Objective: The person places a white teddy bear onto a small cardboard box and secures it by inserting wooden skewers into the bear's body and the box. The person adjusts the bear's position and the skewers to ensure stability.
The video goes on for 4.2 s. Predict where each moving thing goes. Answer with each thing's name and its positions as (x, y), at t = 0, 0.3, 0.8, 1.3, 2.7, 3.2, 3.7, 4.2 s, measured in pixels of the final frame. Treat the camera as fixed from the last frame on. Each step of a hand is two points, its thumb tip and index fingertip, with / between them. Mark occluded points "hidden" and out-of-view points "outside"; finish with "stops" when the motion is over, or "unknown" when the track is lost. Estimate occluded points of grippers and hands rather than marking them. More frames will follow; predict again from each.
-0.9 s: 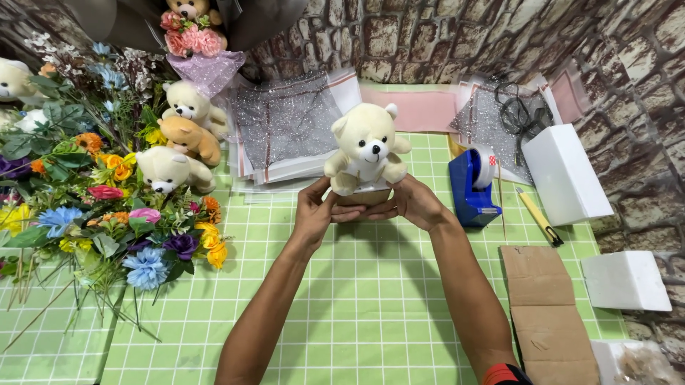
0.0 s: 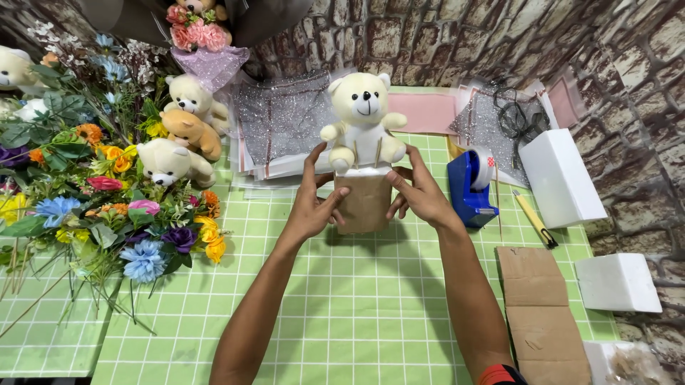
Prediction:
white teddy bear skewered on a cardboard box: (363, 155) (361, 157) (358, 158) (361, 165) (349, 164) stops
left hand: (348, 187)/(322, 143) (346, 188)/(328, 143) (345, 188)/(330, 142) (342, 185)/(337, 154) (377, 209)/(326, 144) (347, 212)/(337, 171) (343, 191)/(340, 174) (342, 185)/(328, 155)
right hand: (386, 172)/(393, 144) (379, 193)/(398, 133) (374, 194)/(390, 132) (373, 197)/(381, 148) (372, 216)/(372, 159) (362, 207)/(383, 158) (360, 209)/(385, 171) (367, 197)/(391, 160)

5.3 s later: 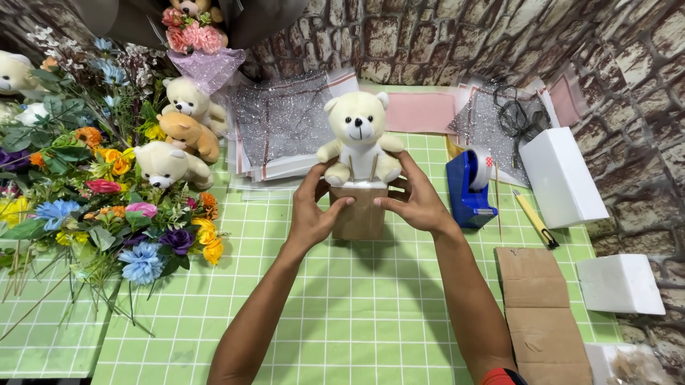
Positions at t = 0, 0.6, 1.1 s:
white teddy bear skewered on a cardboard box: (359, 164) (367, 165) (375, 162)
left hand: (354, 198)/(335, 157) (362, 206)/(337, 148) (369, 204)/(345, 150)
right hand: (374, 201)/(383, 147) (377, 198)/(393, 136) (388, 199)/(405, 139)

